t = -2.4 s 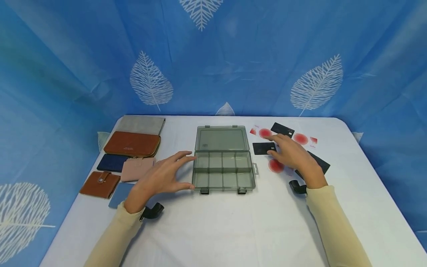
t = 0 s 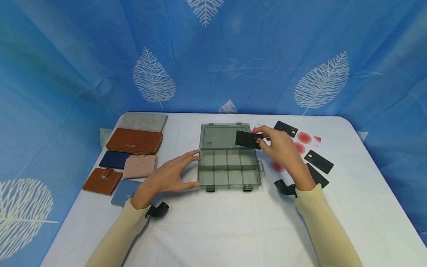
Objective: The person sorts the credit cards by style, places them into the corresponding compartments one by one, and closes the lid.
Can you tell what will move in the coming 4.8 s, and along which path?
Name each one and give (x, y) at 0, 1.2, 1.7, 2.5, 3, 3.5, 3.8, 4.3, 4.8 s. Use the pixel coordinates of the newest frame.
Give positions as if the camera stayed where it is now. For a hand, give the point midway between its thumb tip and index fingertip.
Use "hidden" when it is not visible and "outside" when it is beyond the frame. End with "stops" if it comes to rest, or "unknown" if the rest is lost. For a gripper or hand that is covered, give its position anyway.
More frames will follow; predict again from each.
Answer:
black credit card: (249, 139) (217, 158) (214, 159) stops
right hand: (257, 137) (223, 156) (221, 157) (219, 160) (221, 159) (236, 145) (250, 142) (268, 153) (283, 162)

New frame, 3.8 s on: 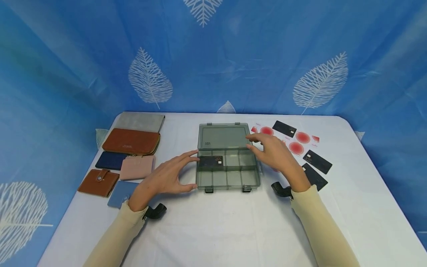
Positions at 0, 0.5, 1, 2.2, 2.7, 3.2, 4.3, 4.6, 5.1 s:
red and white credit card: (283, 168) (283, 168) (283, 168) (282, 167) (283, 166) (269, 154) (225, 169) (217, 178) (212, 180)
right hand: (249, 144) (267, 154) (282, 163) (289, 169) (294, 164) (281, 151) (234, 165) (225, 174) (221, 178)

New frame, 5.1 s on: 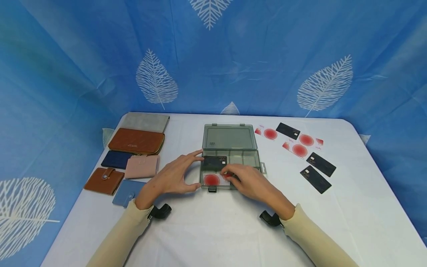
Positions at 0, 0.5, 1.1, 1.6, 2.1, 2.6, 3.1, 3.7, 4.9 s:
right hand: (225, 178) (223, 177) (223, 180) (222, 179) (245, 155) (275, 141) (295, 142) (304, 147) (301, 141)

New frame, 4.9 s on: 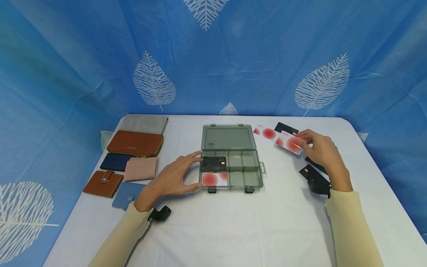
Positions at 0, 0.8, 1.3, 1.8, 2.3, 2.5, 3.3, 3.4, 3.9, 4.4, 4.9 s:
red and white credit card: (290, 142) (251, 153) (241, 159) (226, 170) (217, 180) stops
right hand: (299, 140) (258, 150) (247, 156) (232, 166) (224, 177) (224, 178) (222, 178) (222, 179) (221, 180) (234, 164) (275, 141)

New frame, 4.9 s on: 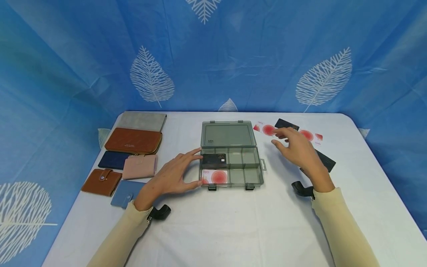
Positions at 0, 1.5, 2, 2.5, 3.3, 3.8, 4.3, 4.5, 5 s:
red and white credit card: (310, 136) (310, 138) (316, 139) (317, 138) (298, 130) (259, 144) (236, 160) (228, 166) (219, 177)
right hand: (275, 138) (320, 140) (324, 142) (325, 142) (310, 128) (270, 140) (244, 156) (237, 162) (226, 171)

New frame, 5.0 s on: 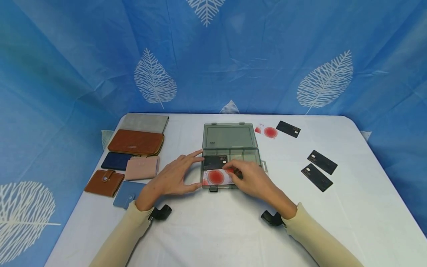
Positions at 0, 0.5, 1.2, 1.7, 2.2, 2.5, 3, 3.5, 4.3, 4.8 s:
black credit card: (288, 129) (288, 129) (288, 129) (288, 129) (288, 129) (288, 129) (288, 129) (288, 129) (289, 126) (268, 127)
right hand: (228, 172) (224, 176) (223, 178) (223, 178) (244, 158) (269, 143) (292, 133) (299, 131) (301, 126) (281, 128)

